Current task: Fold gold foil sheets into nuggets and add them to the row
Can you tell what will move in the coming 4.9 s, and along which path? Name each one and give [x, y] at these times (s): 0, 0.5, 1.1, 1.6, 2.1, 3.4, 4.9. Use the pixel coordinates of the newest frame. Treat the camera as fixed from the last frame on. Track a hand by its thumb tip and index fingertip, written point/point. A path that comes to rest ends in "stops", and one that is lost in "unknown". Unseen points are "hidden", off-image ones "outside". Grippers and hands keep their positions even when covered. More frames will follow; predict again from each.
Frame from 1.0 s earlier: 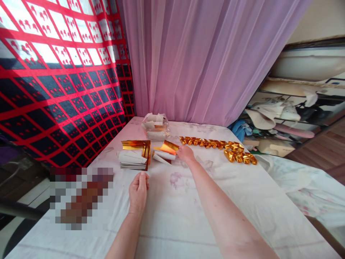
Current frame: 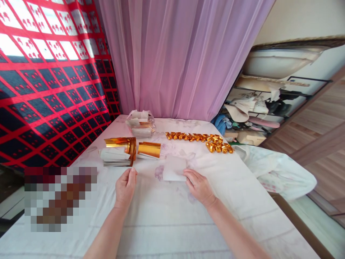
single gold foil sheet with white back: [175, 168] [182, 191] [179, 192] [180, 187] [177, 189] stops
left hand: [135, 169]/[137, 177] [170, 193]/[175, 184] [178, 205]/[181, 194] [172, 195]/[171, 175] [173, 199]/[173, 190] [182, 211]/[181, 191] [180, 210]/[181, 189]
right hand: [189, 179]/[182, 175] [201, 205]/[191, 201] [195, 213]/[187, 209] [189, 183]/[190, 191] [186, 183]/[187, 187] [186, 194]/[182, 188] [185, 193]/[182, 187]

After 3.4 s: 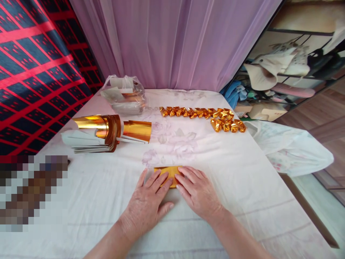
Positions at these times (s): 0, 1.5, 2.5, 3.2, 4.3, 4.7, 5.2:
left hand: [172, 202]/[173, 180] [171, 201]/[172, 178] [168, 196]/[171, 188] [169, 195]/[169, 186] [169, 194]/[169, 185] stops
right hand: [179, 183]/[175, 176] [178, 183]/[175, 175] [177, 186]/[176, 185] [181, 180]/[177, 174] [183, 172]/[179, 171] stops

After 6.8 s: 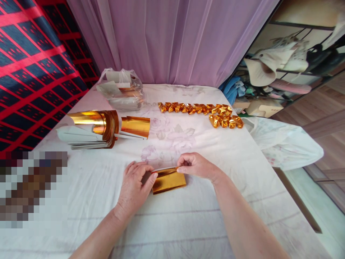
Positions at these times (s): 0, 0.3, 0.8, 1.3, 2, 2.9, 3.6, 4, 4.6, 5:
single gold foil sheet with white back: [169, 181] [169, 180] [166, 179] [167, 179] [167, 177] [162, 176] stops
left hand: [154, 173]/[154, 172] [153, 173]/[151, 175] [152, 172]/[150, 175] [152, 171]/[149, 175] [152, 171]/[149, 175] [147, 168]/[148, 162] [148, 168]/[151, 168] [151, 170]/[151, 168] [155, 178]/[152, 169] [155, 181]/[152, 168]
right hand: [177, 172]/[180, 170] [177, 171]/[179, 170] [178, 170]/[178, 170] [178, 169]/[178, 169] [178, 168]/[177, 168] [175, 165]/[173, 167] [177, 166]/[171, 168] [175, 169]/[169, 173] [172, 180]/[169, 174] [169, 179]/[169, 175]

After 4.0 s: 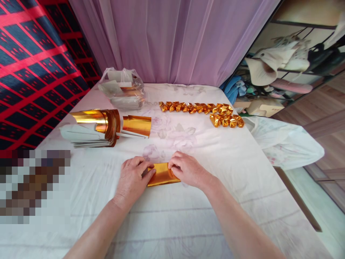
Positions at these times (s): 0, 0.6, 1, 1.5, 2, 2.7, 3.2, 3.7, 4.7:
left hand: [152, 168]/[153, 167] [156, 176]/[153, 167] [157, 179]/[153, 167] [157, 178]/[153, 166] [157, 178]/[153, 167] [157, 178]/[153, 167] [168, 182]/[154, 167] [162, 181]/[154, 167] [149, 183]/[153, 168]
right hand: [176, 168]/[170, 172] [173, 178]/[170, 172] [170, 178]/[170, 173] [172, 184]/[170, 172] [182, 183]/[179, 176] [175, 180]/[171, 182] [174, 182]/[170, 179] [173, 181]/[171, 180] [160, 186]/[168, 178]

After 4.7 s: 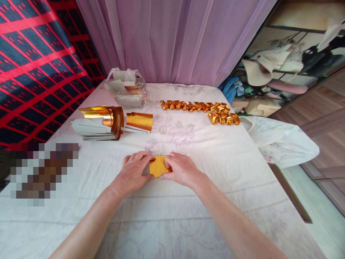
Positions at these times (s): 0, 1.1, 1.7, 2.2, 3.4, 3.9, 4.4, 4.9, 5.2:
single gold foil sheet with white back: [161, 166] [163, 163] [165, 160] [166, 164] [163, 164] stops
left hand: [150, 173]/[154, 160] [152, 172]/[154, 158] [152, 169]/[154, 160] [157, 176]/[161, 168] [159, 188]/[160, 173] [158, 192]/[159, 173] [157, 193]/[158, 173] stops
right hand: [161, 177]/[168, 170] [154, 194]/[153, 175] [171, 186]/[171, 170] [173, 185]/[173, 170] [170, 187]/[171, 170] [173, 191]/[172, 173] [169, 190]/[169, 171] [168, 193]/[165, 174] [167, 192]/[165, 174]

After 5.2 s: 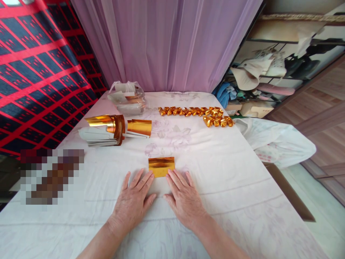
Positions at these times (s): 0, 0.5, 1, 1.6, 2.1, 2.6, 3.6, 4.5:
left hand: [155, 193]/[156, 175] [150, 179]/[152, 175] [155, 176]/[155, 176] [156, 176]/[156, 175] [156, 174]/[156, 175] [154, 174]/[155, 175] [154, 175]/[154, 175] [157, 176]/[162, 171]
right hand: [167, 192]/[165, 176] [169, 185]/[164, 177] [172, 177]/[166, 174] [171, 176]/[168, 175] [175, 174]/[169, 171] [176, 174]/[171, 172] [175, 174]/[172, 175] [174, 168]/[178, 173]

